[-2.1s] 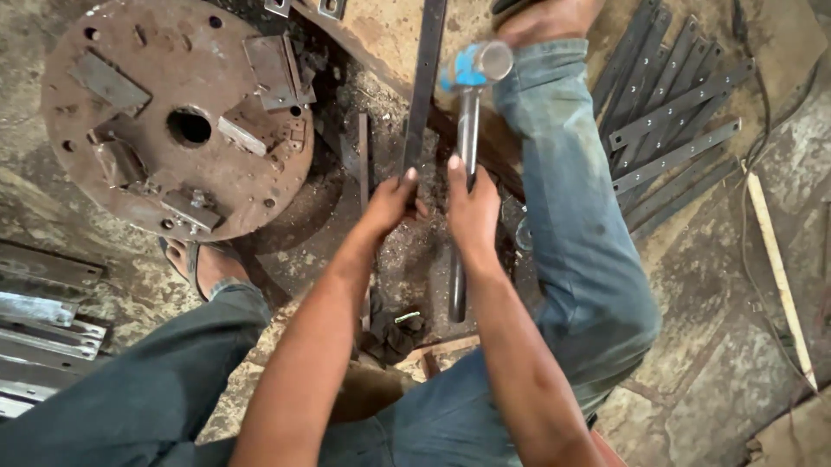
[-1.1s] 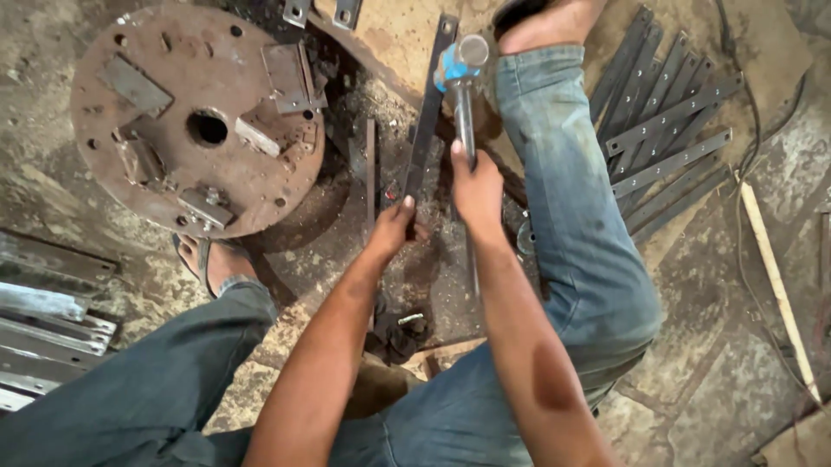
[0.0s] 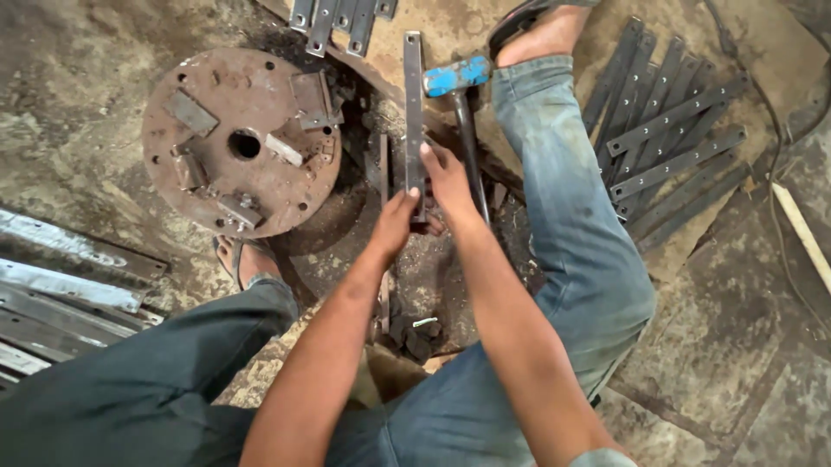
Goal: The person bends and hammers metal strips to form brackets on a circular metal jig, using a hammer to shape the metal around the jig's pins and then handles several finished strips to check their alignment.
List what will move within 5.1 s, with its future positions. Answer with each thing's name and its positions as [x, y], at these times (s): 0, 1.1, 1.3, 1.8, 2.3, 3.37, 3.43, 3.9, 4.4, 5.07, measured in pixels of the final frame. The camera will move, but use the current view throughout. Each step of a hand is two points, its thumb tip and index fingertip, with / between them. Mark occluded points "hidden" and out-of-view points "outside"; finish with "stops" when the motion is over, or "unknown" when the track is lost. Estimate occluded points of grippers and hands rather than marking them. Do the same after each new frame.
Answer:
flat steel strip with holes: [414, 127] [460, 187] [467, 189] [470, 184] [464, 178] [464, 176] [464, 174] [466, 174] [476, 173] [470, 177]
rusty straight metal bar: [384, 214] [396, 210] [405, 174] [442, 170] stops
left hand: [413, 188]/[429, 198] [407, 222]/[402, 216] [413, 201]/[393, 166] [443, 160]/[448, 132] [436, 162]/[450, 139] [435, 159]/[449, 144] [435, 159]/[448, 142] [437, 165]/[452, 153] [435, 162]/[451, 151] [434, 164]/[445, 147]
right hand: [424, 147]/[427, 146] [455, 203]/[454, 198] [463, 197]/[460, 189] [467, 190]/[468, 168] [461, 187]/[464, 165] [460, 187]/[462, 163] [460, 187]/[462, 163] [463, 184]/[465, 162] [485, 185]/[471, 161] [468, 188]/[483, 155]

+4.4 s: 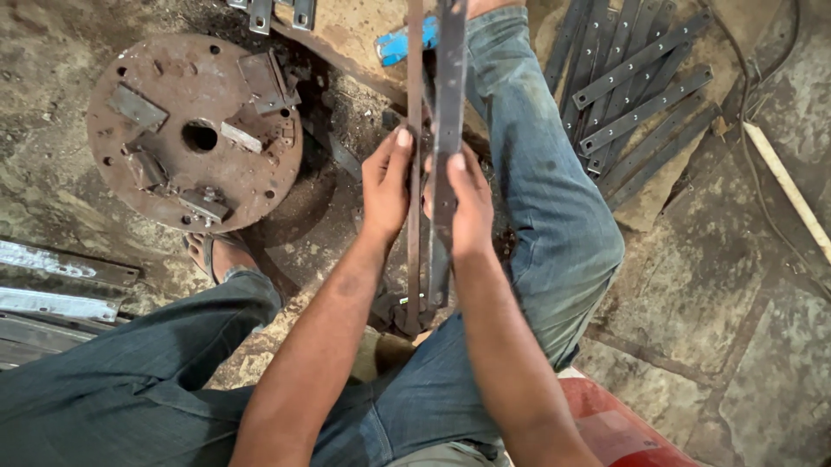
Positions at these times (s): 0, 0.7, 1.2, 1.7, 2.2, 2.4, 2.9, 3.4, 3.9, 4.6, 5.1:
right hand: [456, 156]/[441, 134] [438, 160]/[451, 126] [433, 159]/[448, 127] [434, 158]/[450, 125] [440, 156]/[456, 125] [439, 157]/[455, 125] [437, 158]/[451, 127] [439, 155]/[452, 123] [443, 147]/[457, 116] [439, 146]/[453, 113] [464, 153]/[457, 125]

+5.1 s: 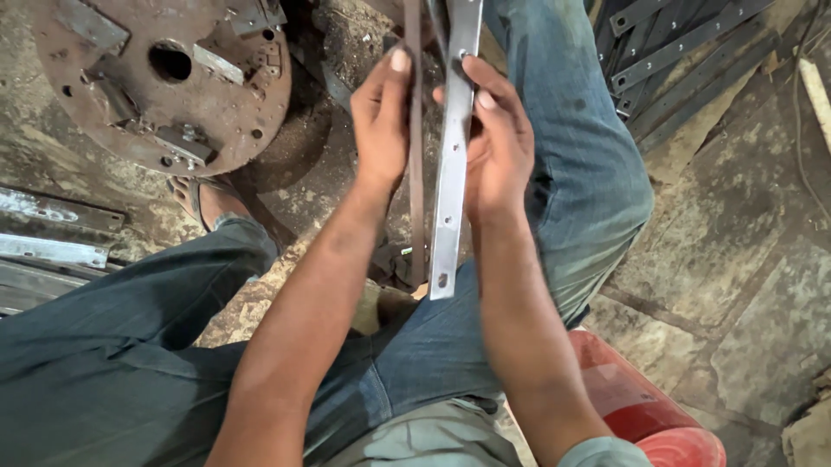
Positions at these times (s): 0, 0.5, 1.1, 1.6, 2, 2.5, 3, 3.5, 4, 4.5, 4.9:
flat steel strip with holes: [458, 97] [462, 36] [451, 66] [448, 66] [448, 65] [448, 64] [448, 63] [444, 65] [444, 64] [449, 63] [450, 62]
rusty straight metal bar: [414, 78] [391, 71] [423, 70] [423, 68] [423, 66] [422, 67] [422, 67] [419, 67] [418, 69] [422, 69] [425, 68]
left hand: [398, 62]/[425, 56] [373, 53]/[400, 44] [409, 61]/[425, 31] [406, 65]/[421, 38] [405, 69]/[422, 38] [400, 71]/[421, 38] [401, 69]/[422, 41] [401, 69]/[426, 49] [396, 70]/[423, 48] [405, 64]/[426, 40] [410, 65]/[437, 59]
right hand: [479, 94]/[472, 57] [452, 113]/[471, 109] [449, 93]/[443, 98] [448, 95]/[441, 102] [444, 93]/[442, 100] [440, 94]/[441, 100] [440, 92]/[441, 101] [439, 95]/[437, 100] [440, 92]/[436, 101] [446, 88]/[439, 99] [448, 88]/[443, 100]

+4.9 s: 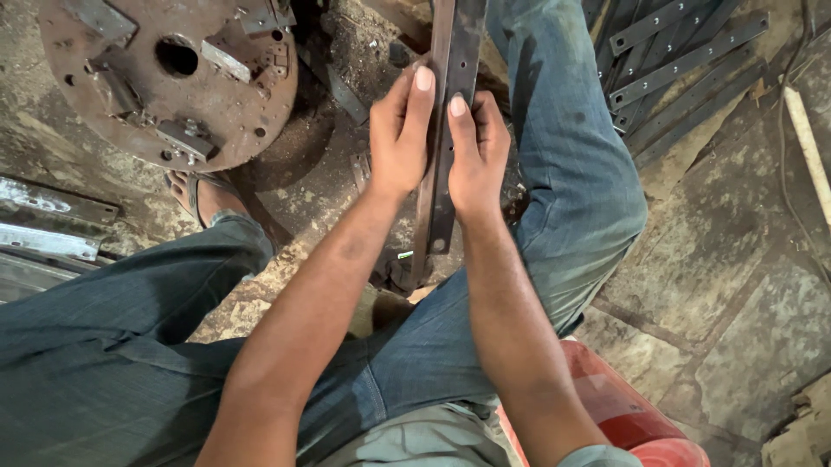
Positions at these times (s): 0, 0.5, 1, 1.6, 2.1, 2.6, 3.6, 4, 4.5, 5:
blue-headed hammer: outside outside outside outside outside [415, 49] [400, 56] [396, 17] [403, 26] [421, 59]
flat steel strip with holes: [461, 78] [456, 81] [442, 85] [425, 100] [400, 47] [363, 24] [388, 27] [407, 27] [404, 27] outside
rusty straight metal bar: [439, 83] [434, 85] [399, 106] [371, 181] [326, 160] stops
left hand: [422, 79]/[448, 74] [416, 83]/[440, 77] [393, 87]/[386, 71] [375, 183]/[363, 173] [387, 88]/[412, 123] [356, 50]/[374, 77] [382, 78]/[396, 96] [398, 71]/[409, 91] [395, 85]/[405, 102] [386, 77]/[401, 97]
right hand: [458, 102]/[452, 114] [453, 109]/[447, 113] [442, 112]/[436, 117] [422, 122]/[429, 104] [396, 50]/[404, 29] [424, 102]/[452, 81] [422, 104]/[428, 128] [420, 56]/[437, 71] [424, 73]/[440, 91] [434, 88]/[451, 102]

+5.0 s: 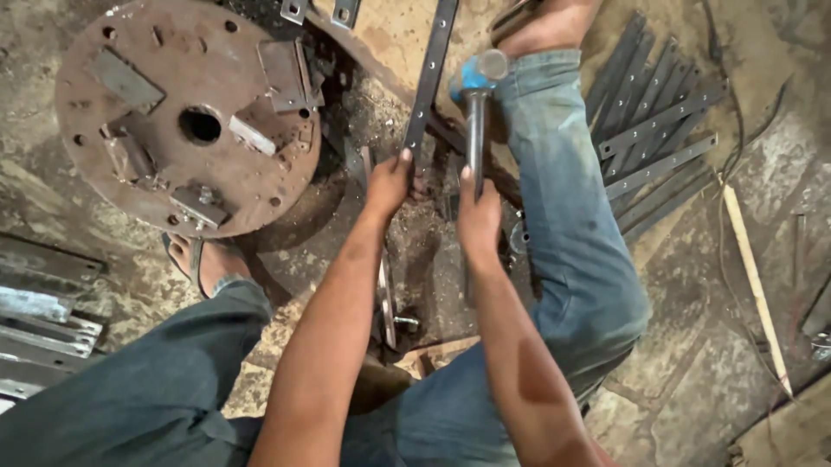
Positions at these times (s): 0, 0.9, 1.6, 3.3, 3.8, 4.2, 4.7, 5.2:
blue-headed hammer: [474, 156] [459, 151] [460, 141] hidden [416, 113] [461, 160] [468, 163] [457, 132]
flat steel strip with holes: [430, 75] [437, 81] [443, 64] hidden hidden [430, 84] [427, 74] [426, 98]
left hand: [410, 145]/[419, 163] [419, 117]/[438, 139] [423, 111]/[446, 134] [75, 238]/[130, 229] [336, 152]/[365, 169] [411, 146]/[427, 169] [408, 145]/[422, 157] [413, 170]/[415, 193]
right hand: [468, 171]/[475, 179] [449, 158]/[448, 170] [450, 160]/[448, 164] [304, 108]/[320, 129] [399, 125]/[402, 113] [449, 173]/[437, 187] [456, 178]/[452, 196] [447, 157]/[453, 175]

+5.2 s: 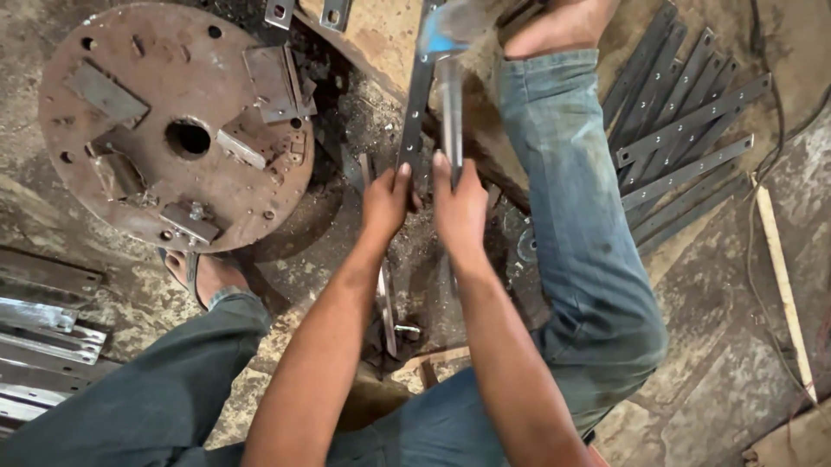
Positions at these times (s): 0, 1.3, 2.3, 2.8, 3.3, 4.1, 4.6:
blue-headed hammer: [452, 130] [451, 146] [466, 147] [460, 144] [470, 151] [474, 170] [474, 170]
flat steel strip with holes: [419, 84] [398, 70] [429, 68] [419, 77] [414, 73] [486, 146] [460, 106]
left hand: [407, 165]/[411, 188] [390, 164]/[397, 174] [414, 135]/[431, 161] [399, 144]/[446, 163] [398, 147]/[432, 159] [453, 161]/[457, 177] [393, 178]/[398, 210]
right hand: [441, 158]/[450, 174] [437, 155]/[442, 168] [454, 162]/[448, 177] [448, 167]/[444, 176] [458, 180]/[478, 183] [487, 153]/[501, 117] [465, 142]/[461, 116]

